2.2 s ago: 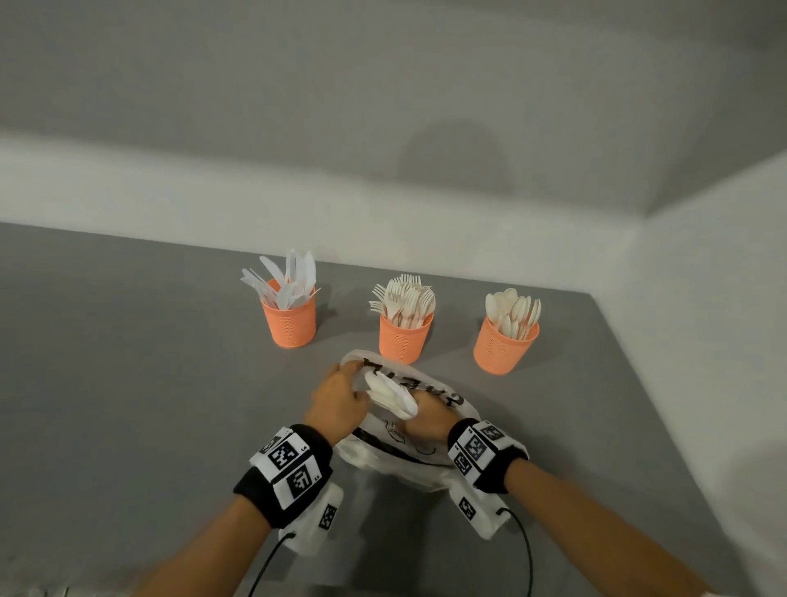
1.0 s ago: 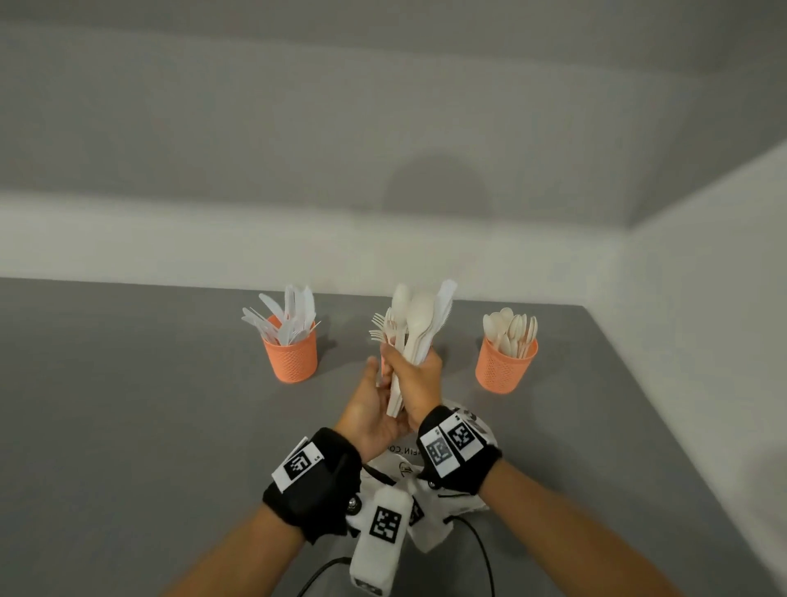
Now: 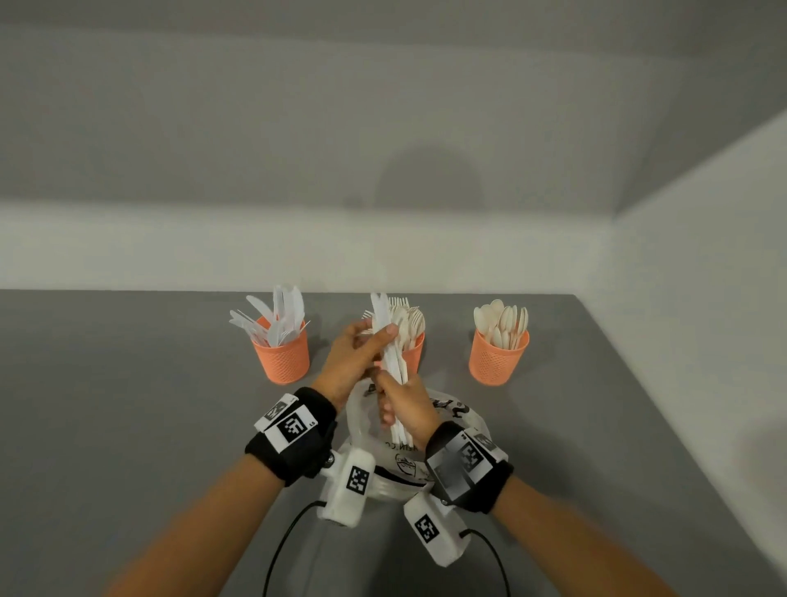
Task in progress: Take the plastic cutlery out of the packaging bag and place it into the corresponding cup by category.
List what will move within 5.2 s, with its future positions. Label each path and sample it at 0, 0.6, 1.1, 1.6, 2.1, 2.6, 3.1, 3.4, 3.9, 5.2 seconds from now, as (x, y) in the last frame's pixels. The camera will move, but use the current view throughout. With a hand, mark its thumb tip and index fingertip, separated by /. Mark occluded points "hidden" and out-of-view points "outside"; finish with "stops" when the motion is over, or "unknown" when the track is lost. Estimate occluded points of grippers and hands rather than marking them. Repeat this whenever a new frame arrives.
bunch of white plastic cutlery: (393, 367) (397, 372) (404, 368) (402, 356) (413, 353) (419, 353) (422, 357) (422, 352) (440, 353) (529, 320)
few white plastic knives: hidden (367, 358) (326, 335) (253, 304) (277, 314) (284, 311) (285, 314) hidden hidden hidden
white plastic fork: hidden hidden hidden hidden hidden hidden hidden hidden (424, 333) (385, 303)
left hand: (396, 326)/(387, 325) (356, 318)/(357, 324) (301, 306)/(283, 278) (234, 280)/(222, 256) (266, 299)/(265, 286) (285, 300)/(277, 308) (283, 304)/(280, 290) (345, 281)/(348, 284) (418, 321)/(413, 328) (373, 281)/(375, 269)
right hand: (373, 375)/(375, 385) (377, 352)/(368, 381) (393, 352)/(386, 379) (395, 341)/(390, 367) (403, 339)/(398, 362) (410, 343)/(405, 363) (415, 343)/(400, 356) (411, 349)/(405, 356) (439, 341)/(429, 359) (519, 315)/(519, 309)

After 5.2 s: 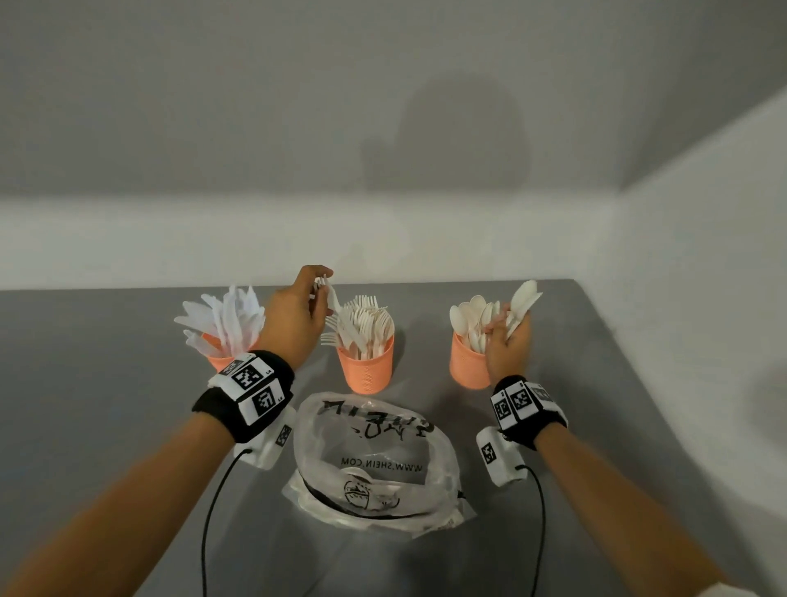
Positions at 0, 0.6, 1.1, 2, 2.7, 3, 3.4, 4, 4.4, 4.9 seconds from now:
printed plastic packaging bag: (376, 465) (376, 465) (376, 465) (376, 465) (376, 472) (373, 485) (364, 484) (363, 490) (367, 490) (358, 483)
bunch of white plastic cutlery: (512, 320) (479, 324) hidden hidden hidden hidden hidden hidden hidden hidden
white plastic fork: (338, 310) (353, 328) hidden hidden hidden hidden hidden hidden hidden hidden
bunch of white plastic cutlery: hidden hidden hidden hidden hidden hidden (359, 463) (352, 463) (373, 467) (393, 409)
left hand: (322, 285)/(326, 271) (331, 299)/(340, 283) (364, 315)/(358, 297) (377, 341)/(355, 301) (346, 445)/(344, 427) (346, 454)/(350, 428) (324, 446)/(331, 421) (320, 453)/(328, 420) (318, 451)/(328, 424) (321, 447)/(334, 425)
right hand: (500, 315)/(501, 308) (471, 309)/(480, 296) (463, 313)/(472, 297) (458, 314)/(466, 290) (378, 491)/(382, 484) (372, 516)/(375, 505) (364, 489)/(364, 460) (365, 489)/(356, 481) (355, 475)/(363, 471) (361, 402)/(366, 408)

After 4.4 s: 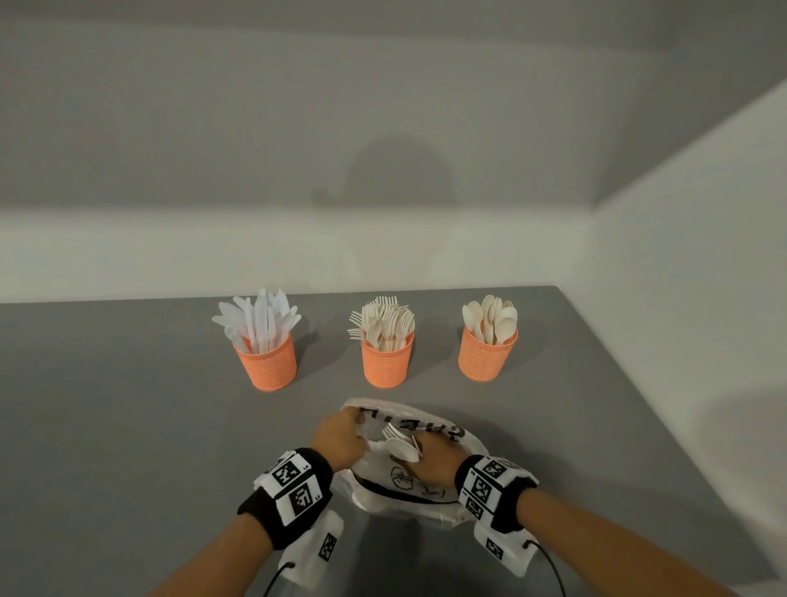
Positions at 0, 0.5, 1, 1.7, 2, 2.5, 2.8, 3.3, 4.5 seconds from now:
bunch of white plastic cutlery: (406, 446) (428, 387) (412, 330) (383, 353) (373, 374) (382, 372) (385, 370) (396, 374) (377, 375)
few white plastic knives: hidden hidden hidden hidden hidden (369, 365) (366, 362) (339, 356) (327, 392)
left hand: (357, 433)/(361, 411) (360, 428)/(368, 411) (361, 368)/(400, 395) (407, 357)/(400, 352) (384, 344)/(389, 361) (344, 325)/(342, 319) (353, 334)/(346, 334) (313, 322)/(324, 326) (350, 360)/(354, 376)
right hand: (392, 453)/(395, 452) (399, 383)/(403, 388) (387, 303)/(397, 320) (368, 346)/(362, 341) (351, 388)/(348, 382) (368, 374)/(350, 366) (365, 375)/(358, 381) (378, 375)/(359, 369) (357, 375)/(345, 373)

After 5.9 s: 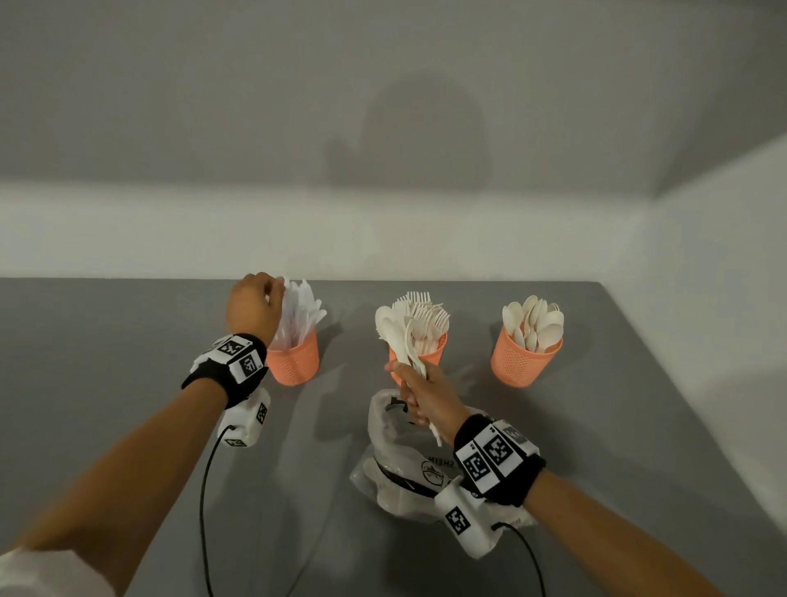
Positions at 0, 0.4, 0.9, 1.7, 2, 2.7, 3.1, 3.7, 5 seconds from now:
bunch of white plastic cutlery: (413, 369) (418, 350) (435, 359) (463, 362) (467, 371) (490, 359) (602, 316) (579, 321) (527, 324)
few white plastic forks: hidden hidden (392, 335) (385, 319) (398, 365) (441, 350) (397, 309) (400, 309) (425, 322)
left hand: (275, 278)/(273, 293) (401, 313)/(391, 326) (387, 312)/(389, 313) (382, 295)/(389, 294) (400, 322)/(411, 339) (480, 326)/(468, 349) (395, 271)/(411, 310) (408, 275)/(407, 303) (435, 314)/(417, 297)
right hand: (394, 364)/(389, 369) (408, 357)/(405, 338) (426, 378)/(432, 357) (453, 373)/(448, 378) (463, 366)/(452, 379) (482, 352)/(472, 348) (593, 286)/(590, 309) (582, 290)/(564, 307) (534, 298)/(523, 277)

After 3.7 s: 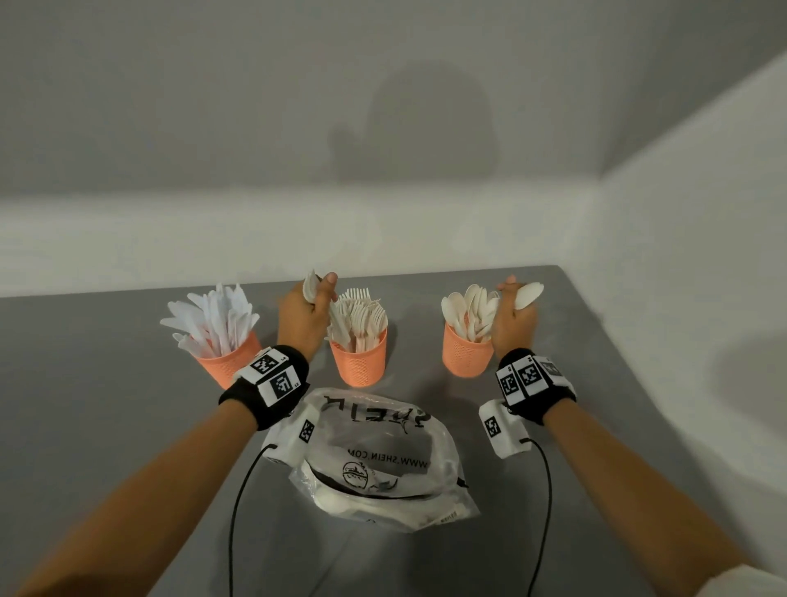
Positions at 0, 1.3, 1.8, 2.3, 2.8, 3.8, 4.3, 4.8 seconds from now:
printed plastic packaging bag: (381, 459) (381, 459) (381, 459) (381, 459) (373, 477) (362, 461) (363, 473) (358, 484)
bunch of white plastic cutlery: (512, 308) (465, 314) hidden hidden hidden hidden hidden hidden
few white plastic forks: (325, 308) (362, 318) hidden hidden hidden hidden hidden hidden
bunch of white plastic cutlery: hidden hidden hidden hidden hidden (354, 444) (354, 456) (347, 473)
left hand: (329, 272)/(333, 301) (367, 310)/(356, 293) (384, 315)/(360, 290) (356, 307)/(362, 302) (339, 440)/(335, 423) (305, 430)/(320, 400) (313, 445)/(324, 413) (293, 471)/(310, 435)
right hand: (512, 276)/(497, 294) (469, 287)/(460, 266) (456, 296)/(463, 286) (368, 380)/(362, 378) (379, 497)/(361, 470) (381, 473)/(375, 460) (374, 489)/(366, 461) (345, 505)/(349, 455)

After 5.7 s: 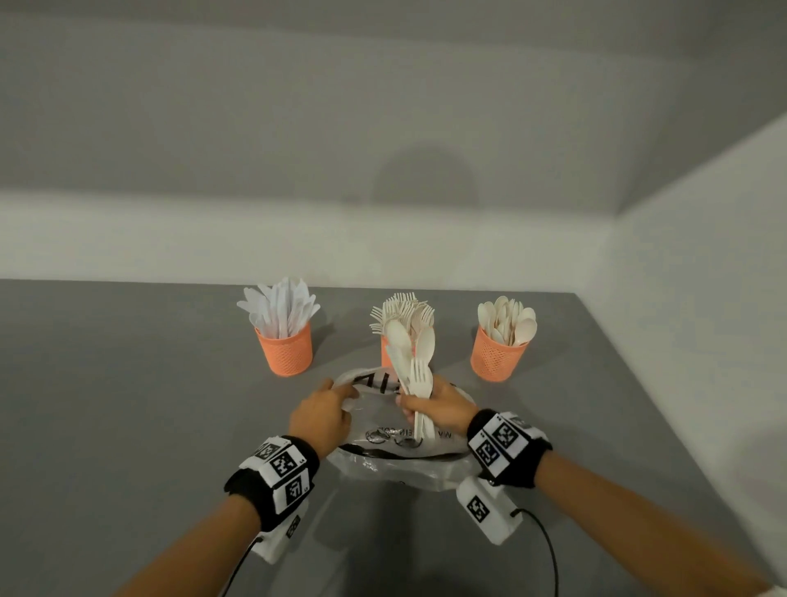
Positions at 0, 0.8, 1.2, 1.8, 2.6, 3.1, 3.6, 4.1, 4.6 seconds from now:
printed plastic packaging bag: (398, 431) (433, 448) stops
bunch of white plastic cutlery: (414, 375) (461, 328) (414, 331) (402, 329) (394, 346) (413, 350) (403, 367) (414, 365) (412, 362)
white plastic knife: hidden hidden hidden hidden hidden (402, 346) (386, 361) (327, 353) (341, 356)
left hand: (342, 409)/(357, 391) (388, 367)/(403, 372) (378, 355)/(411, 368) (384, 363)/(403, 368) (406, 369)/(406, 363) (382, 330)/(376, 340) (378, 334)/(371, 347) (347, 314)/(347, 322) (360, 323)/(362, 330)
right hand: (401, 405)/(401, 401) (436, 317)/(440, 326) (387, 318)/(395, 324) (368, 332)/(377, 323) (359, 348)/(353, 366) (392, 331)/(381, 336) (371, 363)/(369, 364) (393, 359)/(375, 356) (387, 351)/(376, 350)

